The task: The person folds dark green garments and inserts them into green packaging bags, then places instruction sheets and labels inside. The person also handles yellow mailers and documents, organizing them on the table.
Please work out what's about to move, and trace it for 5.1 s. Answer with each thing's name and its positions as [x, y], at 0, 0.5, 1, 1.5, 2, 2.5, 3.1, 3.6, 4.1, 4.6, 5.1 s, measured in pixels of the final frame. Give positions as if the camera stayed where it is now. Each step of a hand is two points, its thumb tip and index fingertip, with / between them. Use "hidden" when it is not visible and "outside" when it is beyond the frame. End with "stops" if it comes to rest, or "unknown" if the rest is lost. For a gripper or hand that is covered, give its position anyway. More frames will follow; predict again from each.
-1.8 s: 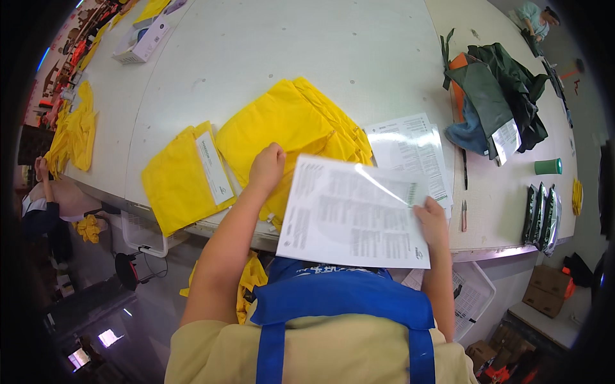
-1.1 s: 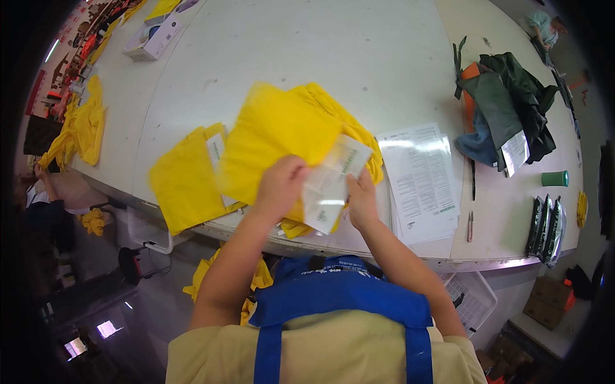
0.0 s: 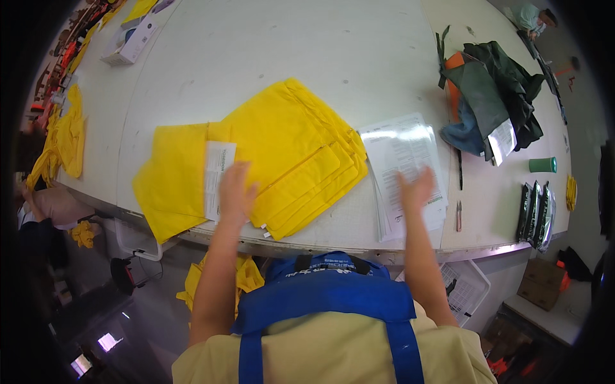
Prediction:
yellow pouch bag: [283, 139] [283, 139] [279, 135] [279, 128] [287, 126] [289, 129] [176, 167] [175, 173] stops
glossy printed instruction sheet: [404, 168] [406, 172] [441, 154] [346, 190] [345, 189] [334, 196] [218, 174] [212, 173] stops
yellow pouch bag: hidden hidden hidden hidden hidden hidden [292, 155] [292, 155] [278, 172] [283, 183] [212, 130]
left hand: [253, 184]/[246, 164] [272, 180]/[269, 168] [265, 165]/[261, 163] [283, 154]/[278, 154] [303, 162]/[297, 161] [306, 170]/[300, 170] [212, 179]/[207, 165] [278, 229]/[276, 208] [249, 176]/[264, 169] [269, 218]/[260, 164] [226, 199]/[237, 185]
right hand: [395, 177]/[420, 168] [441, 199]/[446, 200] [482, 194]/[483, 187] [394, 168]/[392, 169] [384, 173]/[382, 172] [358, 168]/[363, 159] [422, 191]/[445, 184] [429, 197]/[448, 189] [436, 199]/[444, 195] [432, 207]/[440, 198] [432, 214]/[437, 202]

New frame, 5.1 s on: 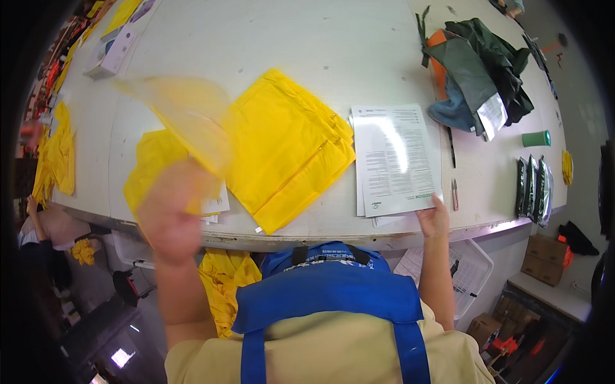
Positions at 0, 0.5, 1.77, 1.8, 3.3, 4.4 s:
yellow pouch bag: [187, 125] [250, 161] [243, 152] [243, 153] [170, 178] [170, 178]
glossy printed instruction sheet: [396, 159] [416, 176] [347, 166] [352, 162] [203, 163] [203, 163]
glossy printed instruction sheet: hidden hidden hidden hidden [393, 168] [436, 173]
left hand: [206, 193]/[213, 178] [285, 213]/[289, 196] [268, 179]/[267, 176] [268, 179]/[267, 175] [269, 190]/[268, 174] [293, 208]/[295, 188]
right hand: [427, 194]/[432, 182] [481, 204]/[474, 210] [395, 139]/[393, 132] [395, 137]/[393, 130] [416, 193]/[433, 186] [477, 199]/[476, 184]

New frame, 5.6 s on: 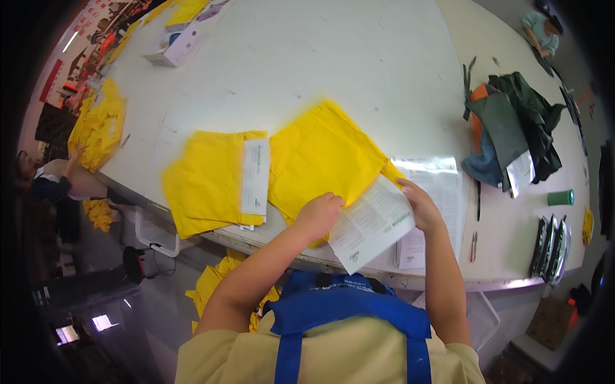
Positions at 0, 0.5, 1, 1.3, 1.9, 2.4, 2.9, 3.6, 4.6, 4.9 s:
yellow pouch bag: [325, 161] [320, 163] [309, 161] [213, 171] [212, 176] stops
glossy printed instruction sheet: [370, 221] [384, 219] [360, 217] [253, 193] [243, 202] stops
glossy printed instruction sheet: [430, 182] [430, 182] [430, 182] [430, 182] [430, 182] [432, 222] [428, 225] [443, 231] [369, 211] [373, 209]
left hand: [339, 211]/[339, 209] [347, 215]/[350, 212] [329, 217]/[332, 208] [224, 195]/[220, 187] [323, 206]/[326, 191] [332, 199]/[332, 189] [328, 207]/[335, 194] [321, 206]/[332, 188] [339, 212]/[355, 197] [340, 209]/[357, 192]
right hand: [406, 191]/[397, 185] [403, 226]/[405, 215] [373, 208]/[375, 192] [397, 211]/[410, 198] [450, 246]/[467, 244] [453, 251]/[468, 246] [455, 250]/[464, 249] [485, 242]/[491, 227] [403, 192]/[397, 193] [418, 182]/[419, 181]

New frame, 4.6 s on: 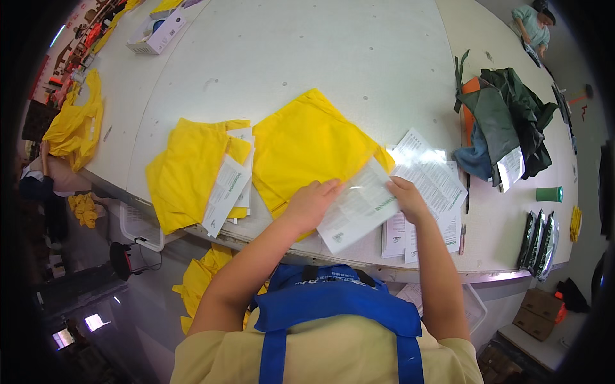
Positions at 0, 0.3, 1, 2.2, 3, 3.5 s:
yellow pouch bag: [312, 152] [312, 149] [190, 141] [192, 153] [192, 153] hidden
glossy printed instruction sheet: [357, 204] [361, 203] [227, 171] [230, 171] hidden hidden
yellow pouch bag: hidden hidden [311, 159] [306, 139] [289, 137] [203, 152]
glossy printed instruction sheet: [430, 178] [430, 178] [418, 192] [357, 201] [289, 204] [249, 167]
glossy printed instruction sheet: hidden hidden hidden [430, 212] [423, 213] [417, 227]
left hand: [325, 204]/[341, 188] [326, 201]/[343, 183] [195, 179]/[196, 163] [308, 177]/[306, 175] [236, 161]/[233, 159] [247, 182]/[249, 170]
right hand: [391, 182]/[385, 184] [406, 173]/[406, 171] [449, 206]/[466, 184] [398, 183]/[393, 181] [445, 224]/[464, 218] [448, 230]/[452, 224]

